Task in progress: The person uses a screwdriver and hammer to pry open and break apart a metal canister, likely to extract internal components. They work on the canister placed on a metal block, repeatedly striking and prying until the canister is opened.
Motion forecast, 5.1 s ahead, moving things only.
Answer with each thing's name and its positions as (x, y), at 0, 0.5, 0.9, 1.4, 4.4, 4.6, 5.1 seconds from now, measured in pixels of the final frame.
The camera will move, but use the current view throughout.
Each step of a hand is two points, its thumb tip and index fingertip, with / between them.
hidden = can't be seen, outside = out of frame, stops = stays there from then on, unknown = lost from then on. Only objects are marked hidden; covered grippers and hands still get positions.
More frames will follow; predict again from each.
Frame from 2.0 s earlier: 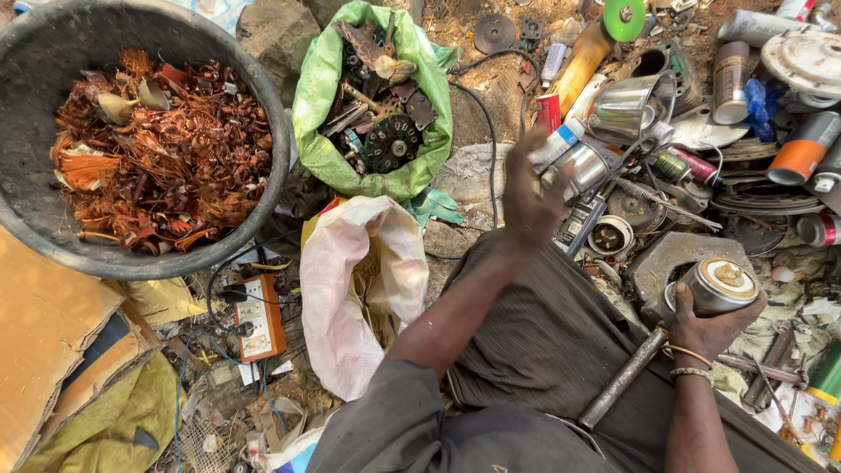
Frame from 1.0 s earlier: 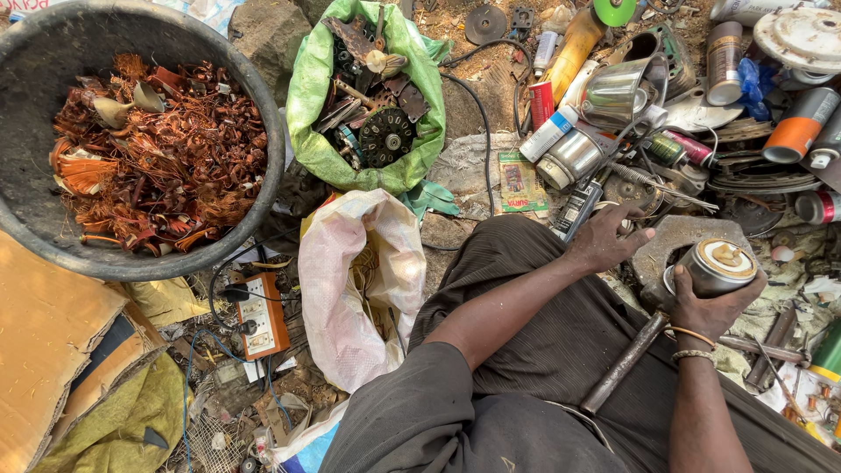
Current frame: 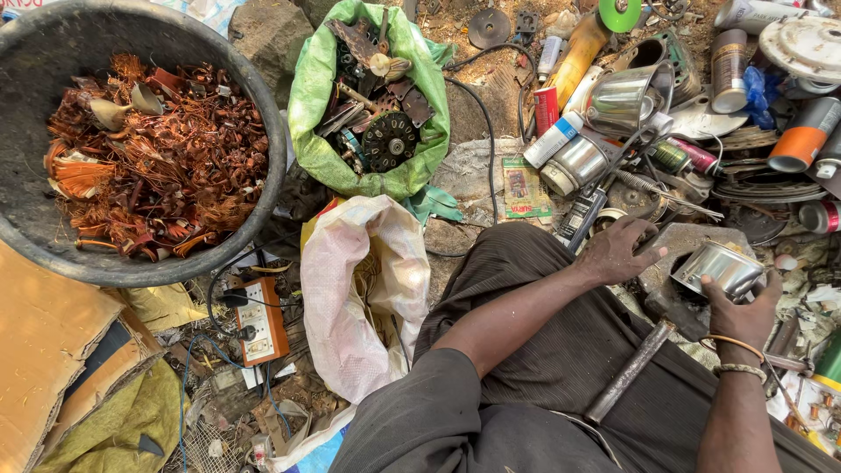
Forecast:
silver metal canister with white and tan top: (719, 271) (729, 294) (729, 306) (758, 341) (840, 415) stops
left hand: (665, 252)/(651, 229) (669, 259)/(656, 231) (701, 325)/(700, 259) (663, 329)/(716, 291) (643, 202)/(637, 212) (638, 204)/(629, 211) (609, 250)/(605, 246)
right hand: (702, 282)/(772, 272) (677, 295)/(780, 303) (677, 306)/(751, 310) (708, 395)/(724, 389) outside outside outside

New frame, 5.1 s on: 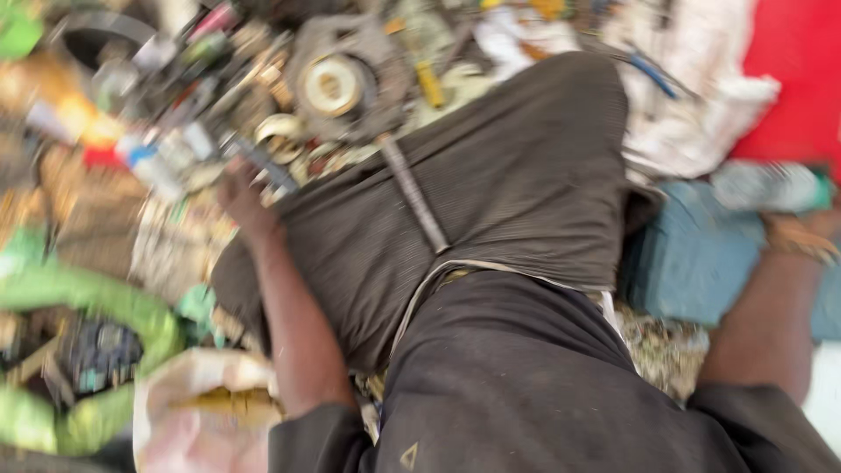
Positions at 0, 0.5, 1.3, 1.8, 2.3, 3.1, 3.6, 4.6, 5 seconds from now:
silver metal canister with white and tan top: (335, 87) (325, 118) (329, 117) (327, 119) (324, 115) (319, 112) (309, 113) (304, 122) (332, 79)
yellow-handled screwdriver: (423, 66) (423, 66) (422, 76) (374, 170) (322, 159) (401, 130) (429, 128) (395, 89) (466, 84)
left hand: (236, 159)/(240, 154) (388, 111)/(325, 66) (408, 122)/(351, 65) (399, 112)/(343, 67) (404, 109)/(344, 65) (408, 116)/(343, 73) (397, 115)/(338, 67) (390, 116)/(321, 69) (395, 93)/(347, 23)
right hand: (790, 120)/(771, 112) (466, 83)/(466, 62) (500, 64)/(491, 49) (487, 151)/(473, 128) (459, 134)/(434, 116) (491, 148)/(456, 121) (483, 154)/(472, 127) (439, 90)/(423, 62) (489, 100)/(488, 84)

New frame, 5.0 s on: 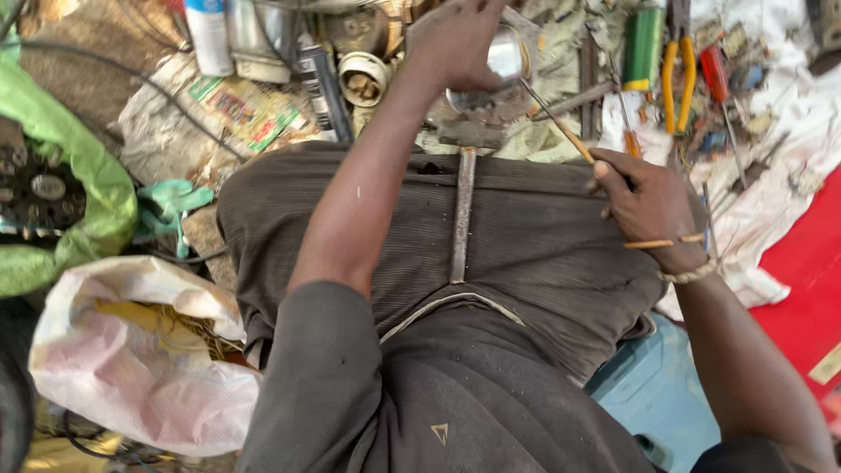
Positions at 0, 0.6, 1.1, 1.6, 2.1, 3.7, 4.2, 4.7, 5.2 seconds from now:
silver metal canister with white and tan top: (499, 58) (491, 54) (486, 66) (502, 71) (452, 150) (414, 95) (445, 89) (496, 71) (502, 56)
yellow-handled screwdriver: (570, 135) (570, 117) (596, 96) (604, 152) (593, 117) (593, 117) (593, 117) (593, 117) (617, 125)
hammer with steel handle: (464, 206) (464, 206) (464, 206) (464, 206) (464, 206) (479, 190) (615, 96) (635, 70) (635, 81)
left hand: (495, 93)/outside (480, 98)/(483, 24) (480, 116)/(481, 32) (500, 109)/(496, 13) (475, 185)/(441, 106) (457, 118)/(379, 77) (474, 127)/(410, 66) (506, 107)/(483, 40) (482, 111)/(484, 22)
right hand: (593, 169)/(593, 151) (601, 164)/(594, 133) (635, 121)/(622, 91) (615, 160)/(626, 148) (478, 156)/(474, 137) (461, 182)/(494, 163) (604, 81)/(596, 84) (598, 143)/(600, 129) (633, 165)/(644, 139)

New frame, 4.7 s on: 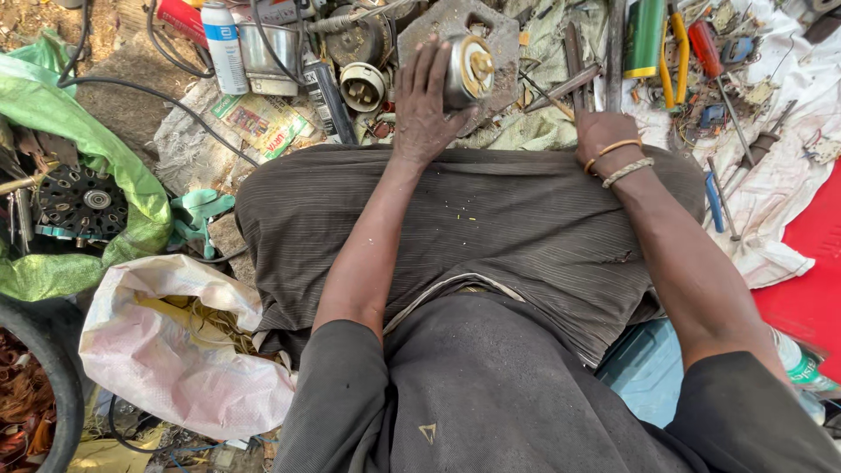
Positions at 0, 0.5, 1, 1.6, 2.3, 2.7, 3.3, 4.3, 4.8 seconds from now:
silver metal canister with white and tan top: (464, 71) (475, 57) (463, 68) (472, 54) (472, 47) (476, 39) (476, 39) (471, 23) (461, 52)
yellow-handled screwdriver: (557, 104) (577, 110) (540, 137) (542, 104) (534, 110) (550, 107) (529, 104) (553, 15) (527, 113)
left hand: (481, 105)/(445, 42) (461, 111)/(453, 28) (468, 113)/(451, 28) (487, 100)/(465, 20) (484, 92)/(464, 10) (497, 80)/(458, 2) (497, 71)/(460, 5) (501, 68)/outside (473, 46)/(457, 25)
right hand: (583, 134)/(586, 120) (595, 147)/(605, 121) (561, 167)/(567, 147) (565, 147)/(569, 128) (553, 145)/(560, 123) (565, 143)/(573, 123) (541, 135)/(550, 119) (594, 36)/(598, 14) (541, 160)/(546, 131)

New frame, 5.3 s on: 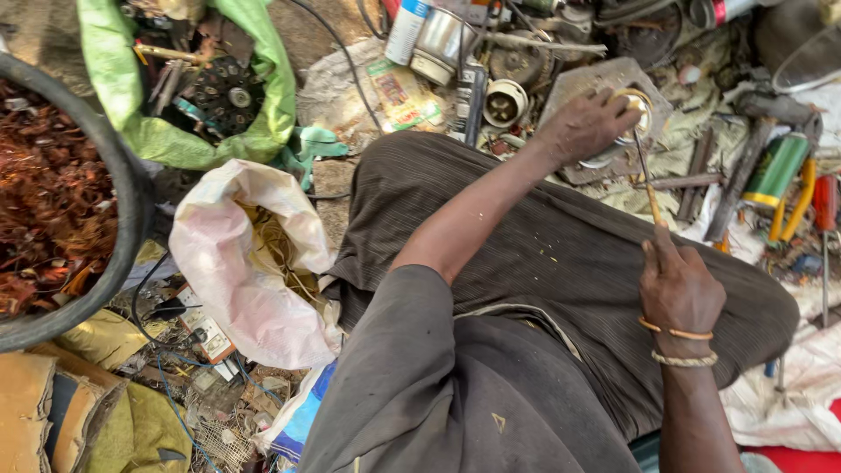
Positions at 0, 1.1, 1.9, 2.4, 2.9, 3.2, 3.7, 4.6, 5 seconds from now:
silver metal canister with white and tan top: (618, 125) (604, 134) (625, 118) (624, 125) (623, 125) (626, 127) (620, 131) stops
yellow-handled screwdriver: (653, 204) (653, 204) (665, 217) (674, 220) (676, 212) (661, 215) (684, 203) (648, 203) (652, 230)
left hand: (624, 125)/(625, 113) (531, 46)/outside (608, 172)/(629, 86) (598, 164)/(639, 94) (590, 160)/(644, 96) (591, 159)/(649, 98) (588, 161)/(647, 96) (635, 129)/(635, 124) (568, 143)/(604, 129)
right hand: (646, 246)/(656, 225) (649, 253)/(660, 238) (654, 260)/(673, 240) (670, 244)/(685, 232) (685, 245)/(689, 232) (656, 246)/(666, 232) (698, 239)/(699, 226) (638, 240)/(651, 222) (640, 247)/(653, 226)

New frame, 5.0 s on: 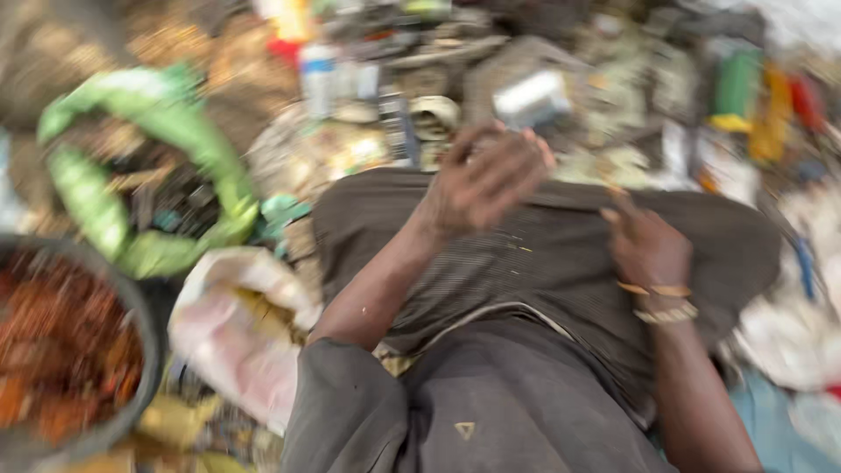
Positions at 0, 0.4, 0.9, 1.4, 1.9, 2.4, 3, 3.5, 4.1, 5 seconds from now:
silver metal canister with white and tan top: (531, 100) (531, 100) (561, 88) (556, 82) (547, 79) (542, 82) (541, 79) (542, 81) (539, 84) (509, 66)
yellow-handled screwdriver: (615, 194) (613, 186) (647, 184) (628, 174) (609, 166) (588, 171) (580, 162) (560, 179) (618, 121) (579, 148)
left hand: (479, 149)/(498, 129) (177, 100)/(137, 92) (568, 115)/(576, 33) (534, 124)/(546, 48) (528, 127)/(542, 50) (526, 131)/(540, 56) (529, 124)/(540, 53) (528, 131)/(539, 55) (531, 122)/(532, 53) (556, 71)/(558, 72)
right hand: (608, 215)/(614, 190) (617, 215)/(628, 198) (641, 217)/(659, 196) (630, 210)/(643, 189) (624, 198)/(632, 179) (595, 208)/(605, 190) (582, 203)/(592, 182) (551, 215)/(564, 192) (648, 147)/(650, 130) (576, 188)/(587, 159)

